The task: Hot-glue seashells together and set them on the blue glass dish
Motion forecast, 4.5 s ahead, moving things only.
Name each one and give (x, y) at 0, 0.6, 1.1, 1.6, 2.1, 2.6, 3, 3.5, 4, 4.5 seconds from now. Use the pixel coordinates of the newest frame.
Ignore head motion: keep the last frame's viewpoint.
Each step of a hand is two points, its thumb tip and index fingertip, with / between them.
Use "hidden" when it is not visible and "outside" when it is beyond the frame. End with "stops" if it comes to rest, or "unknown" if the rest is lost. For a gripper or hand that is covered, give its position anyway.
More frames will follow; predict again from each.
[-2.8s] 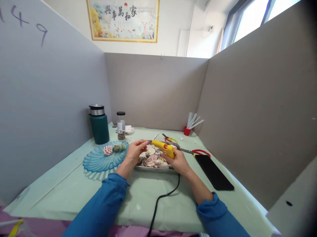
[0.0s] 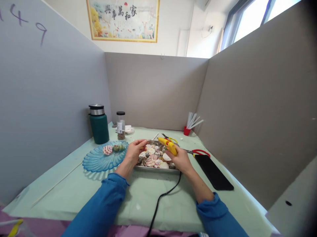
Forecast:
yellow hot glue gun: (168, 145) (163, 154) (159, 158) stops
left hand: (148, 141)/(147, 141) (147, 141)/(146, 141) (145, 139)/(143, 139) (146, 140)/(145, 139) (151, 143)/(151, 141) (151, 143)/(153, 143) (151, 143)/(153, 143) (152, 144)/(155, 144) (152, 144)/(153, 144) (152, 144)/(153, 145)
right hand: (166, 151)/(166, 148) (165, 154)/(166, 152) (147, 153)/(146, 154) (158, 140)/(158, 145) (159, 141)/(157, 144) (158, 141)/(156, 145) (158, 142)/(156, 145) (158, 141)/(157, 145) (157, 142)/(156, 147) (156, 142)/(156, 148)

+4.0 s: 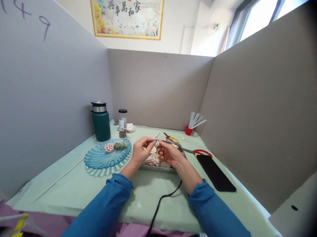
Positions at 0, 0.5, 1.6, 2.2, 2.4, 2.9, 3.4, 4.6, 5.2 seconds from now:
right hand: (159, 141)/(158, 146) (158, 141)/(158, 147) (158, 143)/(159, 148) (160, 142)/(159, 140) (160, 142)/(158, 139) (158, 144)/(157, 140) (156, 144)/(157, 142) (158, 143)/(157, 145) (158, 143)/(157, 145)

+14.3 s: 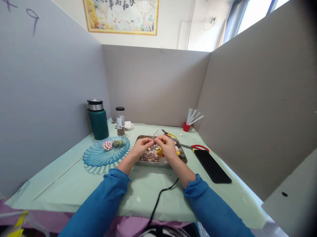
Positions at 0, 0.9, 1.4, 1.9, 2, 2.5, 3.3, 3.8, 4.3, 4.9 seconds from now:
left hand: (156, 142)/(156, 144) (156, 144)/(155, 144) (158, 146)/(155, 145) (156, 143)/(154, 144) (155, 142)/(153, 143) (151, 138)/(151, 139) (154, 141)/(152, 140) (151, 138)/(149, 139) (153, 140)/(151, 141) (156, 141)/(155, 142)
right hand: (156, 139)/(155, 142) (156, 139)/(155, 142) (156, 139)/(155, 142) (156, 139)/(154, 140) (156, 138)/(154, 138) (152, 143)/(152, 138) (156, 142)/(155, 135) (152, 143)/(154, 137) (153, 143)/(152, 144) (156, 140)/(155, 141)

